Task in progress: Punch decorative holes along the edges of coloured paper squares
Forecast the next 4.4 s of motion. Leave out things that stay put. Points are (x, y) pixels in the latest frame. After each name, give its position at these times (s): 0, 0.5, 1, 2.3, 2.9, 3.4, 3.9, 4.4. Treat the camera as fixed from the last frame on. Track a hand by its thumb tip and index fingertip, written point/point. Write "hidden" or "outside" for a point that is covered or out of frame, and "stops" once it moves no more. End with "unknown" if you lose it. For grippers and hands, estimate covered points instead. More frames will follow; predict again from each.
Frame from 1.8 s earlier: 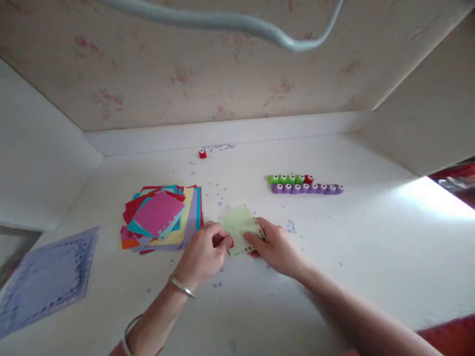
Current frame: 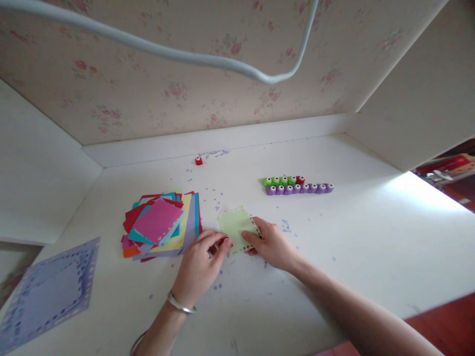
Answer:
light green paper square: (237, 228) (240, 227) (244, 222) (240, 218) stops
red craft punch: (225, 243) (225, 241) (218, 234) (275, 213) (309, 164) (309, 177) stops
left hand: (230, 240)/(230, 240) (226, 246)/(230, 236) (218, 239)/(217, 226) (215, 243)/(223, 236) (230, 257)/(238, 244) (230, 253)/(236, 241) (230, 252)/(233, 241) (222, 246)/(224, 237)
right hand: (244, 233)/(245, 236) (246, 229)/(245, 232) (250, 225)/(250, 226) (279, 217)/(273, 203) (309, 161)/(309, 161) (307, 174)/(314, 177) (233, 160)/(233, 161) (196, 165)/(197, 165)

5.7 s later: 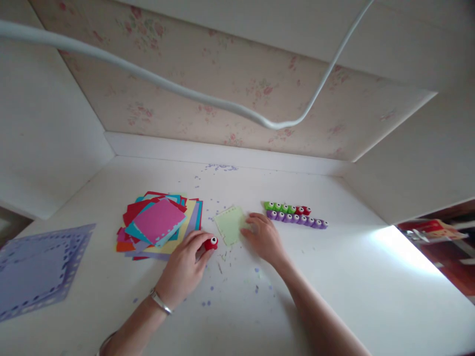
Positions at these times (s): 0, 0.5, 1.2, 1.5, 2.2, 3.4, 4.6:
light green paper square: (231, 224) (241, 225) (238, 231) (237, 232) (233, 235) stops
red craft punch: (211, 243) (218, 246) (218, 245) (218, 244) (221, 248) stops
left hand: (212, 246)/(215, 238) (219, 253)/(219, 243) (218, 252)/(218, 241) (219, 251)/(218, 241) (221, 254)/(223, 243) (220, 254)/(225, 244) (222, 242)/(223, 242)
right hand: (245, 229)/(245, 225) (256, 228)/(259, 230) (255, 231)/(256, 233) (255, 232)/(256, 234) (251, 235)/(250, 239) (250, 239)/(247, 234) (248, 234)/(246, 237)

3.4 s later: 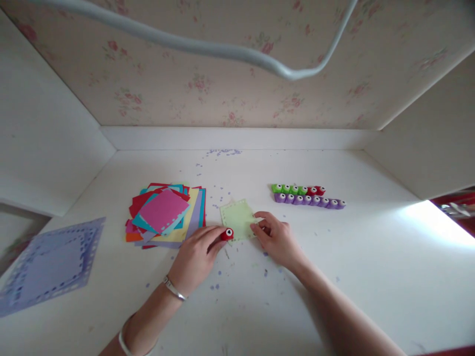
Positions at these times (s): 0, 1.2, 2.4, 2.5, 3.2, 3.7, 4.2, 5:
light green paper square: (238, 220) (234, 228) (248, 219) (248, 217) (249, 217) (253, 229) (254, 233) (251, 237)
red craft punch: (227, 234) (224, 241) (232, 234) (232, 234) (232, 232) (237, 236) (232, 238) (219, 230)
left hand: (225, 240)/(229, 231) (224, 230)/(227, 228) (232, 230)/(228, 234) (229, 232)/(226, 234) (228, 232)/(229, 235) (234, 231)/(234, 239) (226, 243)/(231, 237) (219, 234)/(218, 226)
right hand: (255, 225)/(252, 219) (254, 219)/(252, 222) (259, 216)/(256, 220) (260, 215)/(256, 220) (260, 215)/(255, 219) (258, 220)/(255, 225) (258, 226)/(255, 229) (254, 236)/(258, 216)

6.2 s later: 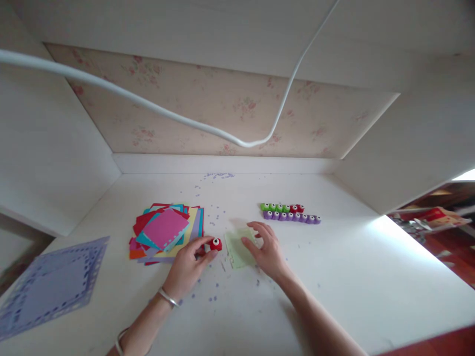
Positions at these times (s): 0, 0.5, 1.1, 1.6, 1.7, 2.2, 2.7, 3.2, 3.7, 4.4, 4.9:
red craft punch: (216, 244) (220, 252) (312, 205) (309, 209) stops
left hand: (217, 249)/(214, 240) (216, 254)/(217, 245) (217, 253)/(219, 256) (217, 253)/(219, 258) (216, 253)/(219, 258) (216, 254)/(219, 259) (216, 255)/(219, 259) (215, 251)/(218, 253) (236, 249)/(233, 231) unknown
right hand: (244, 239)/(245, 227) (223, 256)/(217, 249) (313, 203)/(315, 202) unknown

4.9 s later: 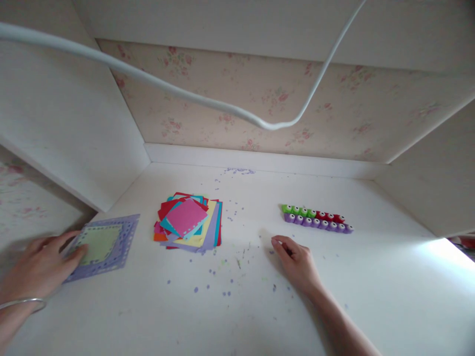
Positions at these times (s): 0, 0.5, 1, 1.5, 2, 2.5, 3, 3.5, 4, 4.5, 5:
pink paper square: (186, 217) (186, 217) (189, 216) (173, 217) (211, 226) (239, 247) (240, 242) (242, 240) (244, 253) (244, 245) (244, 245)
right hand: (276, 241)/(272, 243) (274, 242)/(270, 244) (274, 240)/(270, 242) (276, 238)/(272, 241) (274, 239)/(270, 242) (254, 239)/(251, 235) (260, 235)/(257, 243) (304, 225)/(308, 219) (339, 221)/(349, 217) (340, 213)/(344, 212) (329, 210)/(333, 209)

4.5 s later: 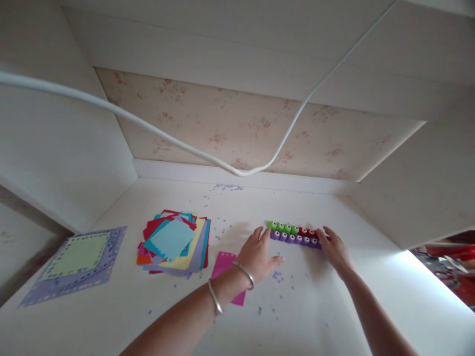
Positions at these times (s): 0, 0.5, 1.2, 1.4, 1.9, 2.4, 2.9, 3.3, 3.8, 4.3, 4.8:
red craft punch: (311, 232) (308, 230) hidden hidden hidden (243, 188) stops
bunch of purple, green and red craft punches: (295, 234) (294, 234) (263, 214) (251, 205) (230, 191) (229, 190) (230, 191) (231, 188) stops
left hand: (281, 260)/(269, 229) (289, 243)/(280, 221) (260, 220)/(255, 205) (247, 209)/(243, 197) (227, 194)/(225, 184) (208, 190)/(210, 186) (216, 197)/(215, 188) (216, 193)/(215, 186) (210, 193)/(212, 187) (214, 193)/(215, 189) (231, 193)/(236, 189)
right hand: (318, 229)/(323, 227) (309, 227)/(313, 225) (276, 208)/(280, 205) (263, 201)/(263, 198) (243, 186)/(246, 183) (249, 193)/(252, 187) (232, 203)/(237, 204) (233, 197)/(238, 202) (233, 197)/(238, 203) (235, 197)/(238, 202) (237, 196)/(239, 201)

